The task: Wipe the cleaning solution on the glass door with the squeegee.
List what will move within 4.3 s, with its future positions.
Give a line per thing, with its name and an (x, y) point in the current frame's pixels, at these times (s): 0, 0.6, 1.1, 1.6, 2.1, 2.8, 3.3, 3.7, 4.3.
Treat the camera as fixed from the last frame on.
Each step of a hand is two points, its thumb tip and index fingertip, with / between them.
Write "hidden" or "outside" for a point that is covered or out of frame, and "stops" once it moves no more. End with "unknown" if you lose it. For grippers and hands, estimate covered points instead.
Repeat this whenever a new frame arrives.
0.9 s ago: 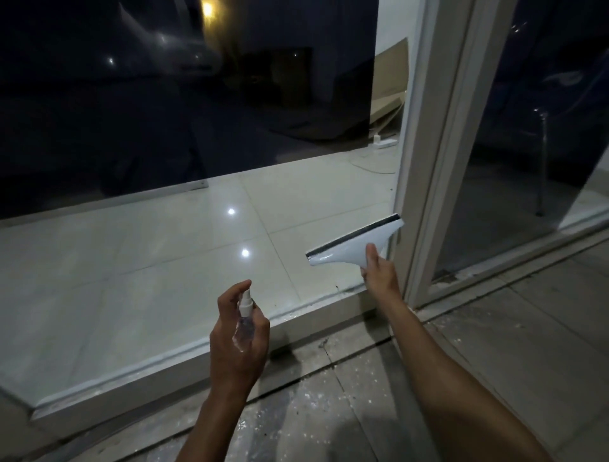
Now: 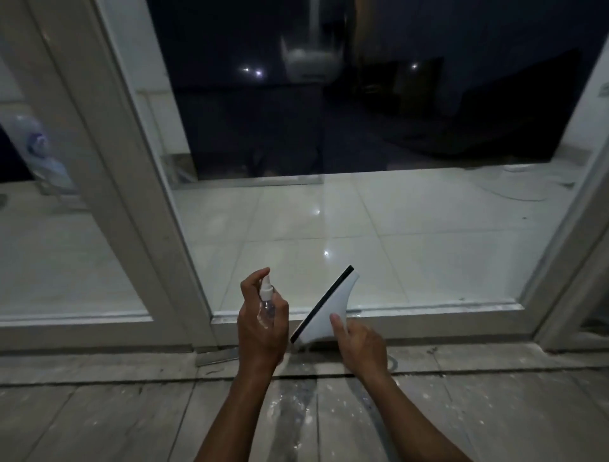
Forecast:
white squeegee with black blade: (329, 311) (240, 318) (209, 257) (330, 263) (322, 299) (227, 303) (286, 278) (257, 263) (328, 296)
small clear spray bottle: (266, 308) (196, 297) (198, 296) (205, 289) (208, 303) (182, 315) (192, 318) (204, 307) (251, 298)
left hand: (276, 291)/(268, 270) (206, 280)/(195, 260) (207, 278)/(197, 259) (212, 272)/(203, 252) (217, 287)/(208, 266) (191, 296)/(179, 278) (199, 305)/(190, 285) (212, 292)/(201, 270) (258, 283)/(250, 261)
right hand: (334, 316)/(344, 345) (228, 313)/(238, 315) (212, 256)/(235, 263) (328, 264)/(344, 289) (327, 304)/(311, 321) (228, 304)/(243, 306) (288, 282)/(305, 290) (259, 268)/(278, 275) (334, 296)/(320, 315)

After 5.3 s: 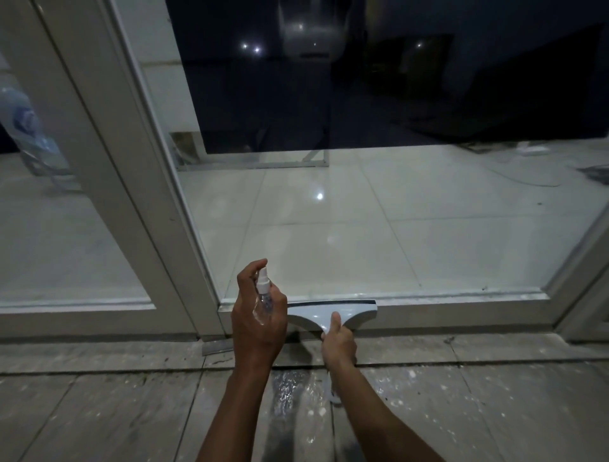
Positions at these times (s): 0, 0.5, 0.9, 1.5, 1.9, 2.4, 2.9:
white squeegee with black blade: (329, 314) (345, 308) (354, 299) (444, 324) outside outside outside
small clear spray bottle: (265, 303) (269, 300) (268, 303) (387, 300) (580, 339) outside outside
left hand: (273, 286)/(265, 262) (278, 287)/(271, 261) (277, 290)/(270, 264) (398, 290)/(397, 275) (596, 327)/(605, 318) outside outside
right hand: (337, 312)/(324, 335) (358, 306)/(344, 326) (367, 302)/(352, 321) (461, 329)/(454, 339) outside outside outside

